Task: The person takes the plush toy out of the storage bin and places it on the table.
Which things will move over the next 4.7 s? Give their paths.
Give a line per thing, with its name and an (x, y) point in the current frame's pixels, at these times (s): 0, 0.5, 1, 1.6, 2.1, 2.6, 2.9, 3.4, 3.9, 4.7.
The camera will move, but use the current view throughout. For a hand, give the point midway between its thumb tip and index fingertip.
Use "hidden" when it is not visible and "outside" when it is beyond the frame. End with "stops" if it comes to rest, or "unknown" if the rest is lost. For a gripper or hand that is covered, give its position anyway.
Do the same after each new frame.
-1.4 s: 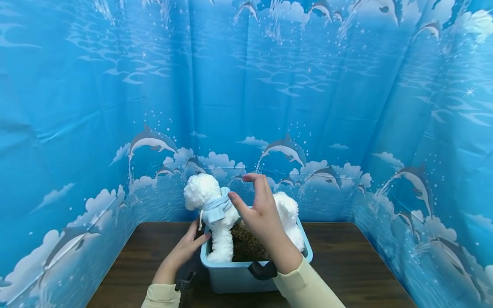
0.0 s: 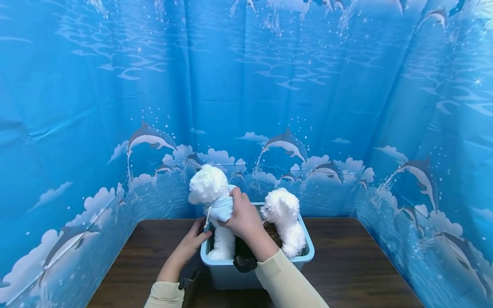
white teddy bear in blue hoodie: (217, 208) (236, 194) (283, 190) (339, 210) (387, 202) (386, 206) (381, 215) (361, 223) (356, 227) (358, 227)
right hand: (218, 208) (243, 187) (293, 193) (349, 214) (393, 207) (394, 212) (386, 219) (366, 228) (363, 230) (363, 233)

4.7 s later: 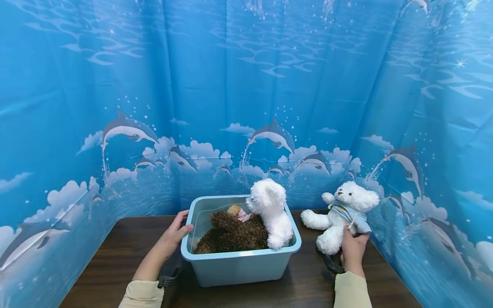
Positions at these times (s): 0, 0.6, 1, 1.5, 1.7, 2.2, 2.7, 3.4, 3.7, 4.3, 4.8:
right hand: (351, 224) (360, 230) (352, 225) (350, 223) (354, 225) (364, 220) (369, 190) (296, 187) (273, 194) (265, 201) (261, 209)

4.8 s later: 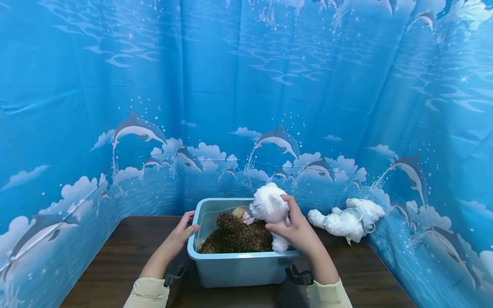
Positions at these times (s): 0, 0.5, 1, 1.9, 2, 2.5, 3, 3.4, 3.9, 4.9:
white and pale pink plush bear: (276, 216) (275, 217) (278, 217) (316, 208) (323, 208) (358, 212) (388, 219) (407, 219) (420, 226) (383, 242)
right hand: (267, 210) (272, 212) (273, 215) (318, 193) (321, 193) (372, 198) (417, 206) (428, 208) (446, 215) (394, 231)

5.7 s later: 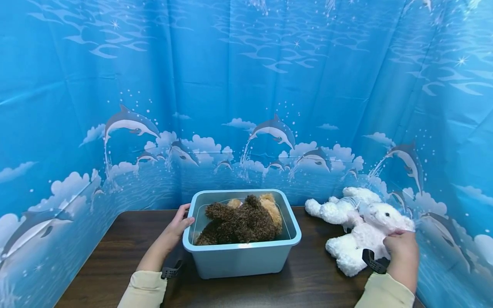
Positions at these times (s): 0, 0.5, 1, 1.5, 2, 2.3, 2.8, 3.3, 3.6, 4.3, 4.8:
dark brown teddy bear: (240, 222) (240, 222) (240, 222) (240, 222) (240, 222) (240, 222) (239, 223) (239, 222) (239, 221) (252, 204) (285, 190)
right hand: (384, 241) (384, 236) (396, 214) (366, 188) (294, 189) (259, 203) (254, 219) (252, 220) (248, 220) (271, 197) (311, 181)

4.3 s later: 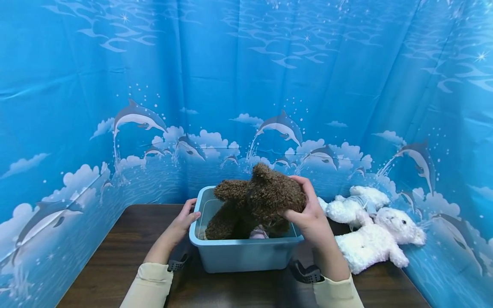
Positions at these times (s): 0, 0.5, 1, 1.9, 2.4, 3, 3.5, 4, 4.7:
dark brown teddy bear: (258, 200) (292, 187) (340, 173) (349, 182) (335, 187) (325, 195) (320, 199) (323, 203) (321, 211)
right hand: (278, 194) (319, 179) (367, 181) (374, 182) (350, 182) (336, 189) (329, 193) (339, 196) (335, 195)

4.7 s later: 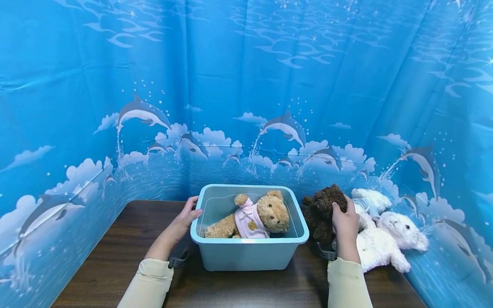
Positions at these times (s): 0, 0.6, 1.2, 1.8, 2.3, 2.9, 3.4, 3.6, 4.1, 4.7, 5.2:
tan teddy bear in pink shirt: (251, 220) (251, 220) (251, 220) (251, 220) (248, 221) (244, 221) (251, 215) (254, 208) (276, 199) (307, 201) (371, 230)
right hand: (337, 197) (332, 197) (338, 180) (265, 189) (262, 210) (259, 217) (255, 195) (256, 185) (277, 178) (333, 192) (426, 221)

